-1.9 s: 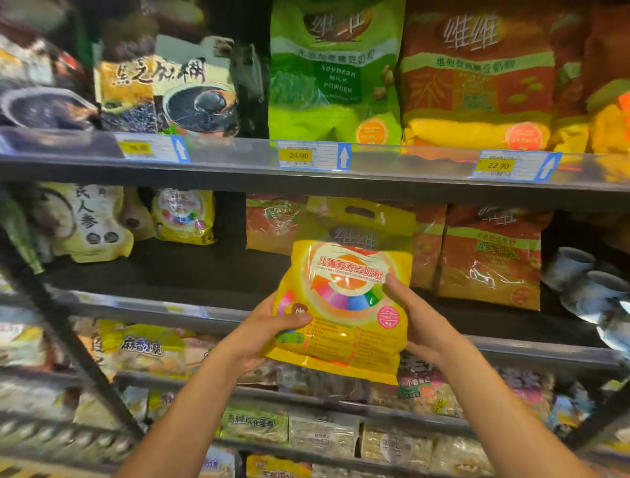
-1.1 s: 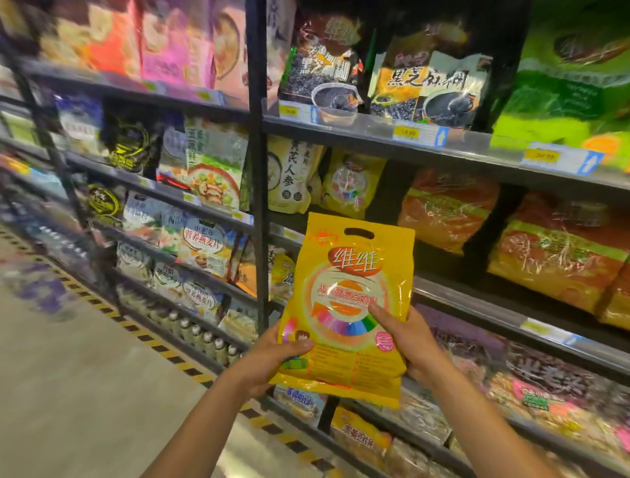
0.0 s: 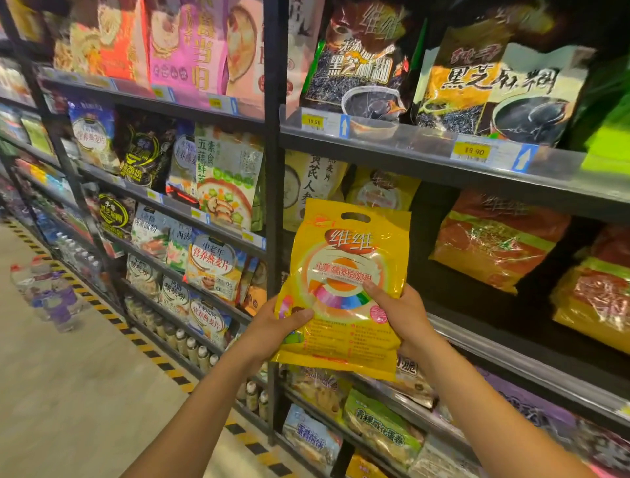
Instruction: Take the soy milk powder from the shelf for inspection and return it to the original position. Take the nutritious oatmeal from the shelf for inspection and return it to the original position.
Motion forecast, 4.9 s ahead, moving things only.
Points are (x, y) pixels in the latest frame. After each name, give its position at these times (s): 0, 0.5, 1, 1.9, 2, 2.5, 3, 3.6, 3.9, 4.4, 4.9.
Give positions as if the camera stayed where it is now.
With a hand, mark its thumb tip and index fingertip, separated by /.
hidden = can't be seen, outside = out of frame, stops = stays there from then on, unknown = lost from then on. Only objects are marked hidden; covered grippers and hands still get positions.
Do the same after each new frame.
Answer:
yellow soy milk powder bag: (345, 288) (373, 242) (379, 217) (385, 210) (385, 210) (378, 218) (376, 220) (376, 220) (376, 220) (376, 220) hidden
left hand: (314, 309)/(310, 295) (345, 250)/(345, 250) (356, 223)/(339, 217) (357, 219)/(343, 201) (357, 218)/(343, 201) (350, 227)/(347, 221) (348, 240)/(339, 232) (268, 250)/(266, 225) (172, 250)/(159, 209) (43, 240)/(20, 203) (38, 204)/(17, 179)
right hand: (367, 283)/(369, 277) (387, 236)/(393, 241) (388, 208)/(395, 207) (385, 209)/(395, 205) (384, 209)/(395, 205) (387, 211)/(400, 211) (390, 237)/(409, 232) (323, 256)/(332, 233) (235, 246)/(248, 213) (126, 221)/(137, 188) (90, 188)/(103, 165)

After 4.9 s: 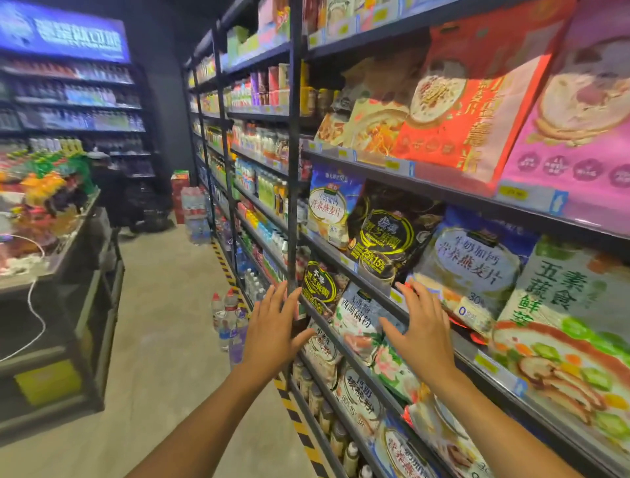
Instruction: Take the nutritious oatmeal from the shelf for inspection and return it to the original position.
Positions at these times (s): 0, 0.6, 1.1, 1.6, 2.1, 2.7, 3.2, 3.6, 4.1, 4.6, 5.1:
blue milk-calcium oatmeal bag: (332, 205) (332, 205) (332, 205) (331, 203) (338, 199) (333, 211) (327, 220) (335, 242) (358, 287) (382, 304) (424, 267)
left hand: (316, 324)/(300, 283) (315, 260)/(301, 240) (309, 225)/(304, 211) (312, 211)/(310, 202) (317, 201)/(318, 198) (321, 205)/(327, 209) (312, 215)/(318, 215) (316, 234)/(323, 232) (337, 273)/(346, 270) (359, 283)/(367, 280) (402, 253)/(406, 246)
right hand: (379, 314)/(397, 281) (340, 265)/(356, 245) (329, 236)/(355, 227) (333, 231)/(339, 229) (346, 211)/(347, 217) (338, 225)/(342, 232) (329, 234)/(342, 241) (337, 268)/(352, 267) (358, 319)/(384, 322) (379, 345)/(401, 347) (425, 295)/(450, 299)

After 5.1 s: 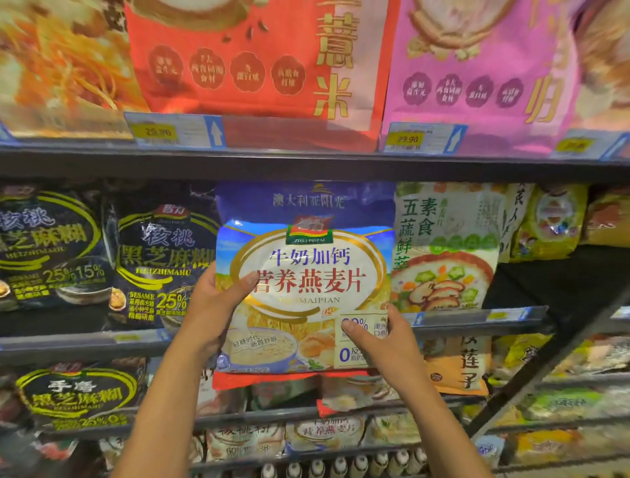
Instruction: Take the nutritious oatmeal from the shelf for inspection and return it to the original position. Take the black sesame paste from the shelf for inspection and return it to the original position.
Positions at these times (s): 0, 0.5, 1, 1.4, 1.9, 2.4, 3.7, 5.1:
blue milk-calcium oatmeal bag: (305, 281) (302, 251) (314, 258) (319, 258) (320, 254) (327, 253) stops
black walnut sesame paste bag: (163, 259) (163, 259) (163, 259) (163, 259) (163, 259) (163, 259) (164, 256) (104, 268)
left hand: (256, 278)/(252, 262) (257, 237)/(250, 226) (278, 282)/(260, 272) (284, 280)/(254, 265) (280, 287)/(235, 251) (225, 365)/(181, 311) (138, 295)/(113, 288) (41, 285)/(53, 269)
right hand: (347, 320)/(376, 304) (332, 267)/(359, 253) (339, 276)/(365, 263) (347, 291)/(378, 271) (351, 310)/(387, 278) (331, 371)/(351, 321) (195, 315)/(235, 283) (162, 281)/(189, 280)

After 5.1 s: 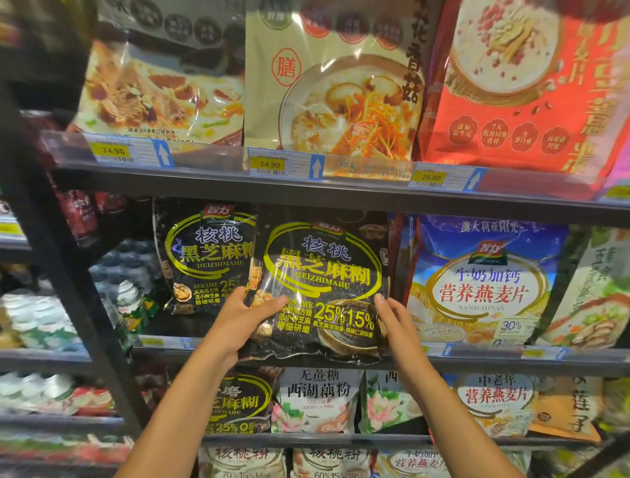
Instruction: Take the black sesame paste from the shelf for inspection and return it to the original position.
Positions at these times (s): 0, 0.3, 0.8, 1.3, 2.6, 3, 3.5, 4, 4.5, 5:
black walnut sesame paste bag: (320, 283) (331, 305) (368, 396) outside (202, 319) (204, 277) (203, 262) (204, 267) (203, 265) (199, 270)
left hand: (286, 294)/(249, 280) (292, 332)/(277, 323) (323, 445)/(299, 418) outside (170, 313)/(165, 299) (184, 277)/(171, 258) (179, 266)/(156, 241) (192, 306)/(151, 271) (194, 302)/(165, 275) (194, 315)/(142, 285)
right hand: (371, 298)/(369, 299) (369, 327)/(369, 318) (416, 409)/(411, 378) outside (242, 344)/(270, 318) (238, 284)/(286, 267) (239, 285)/(258, 287) (225, 317)/(263, 290) (229, 312)/(265, 298) (237, 319)/(273, 299)

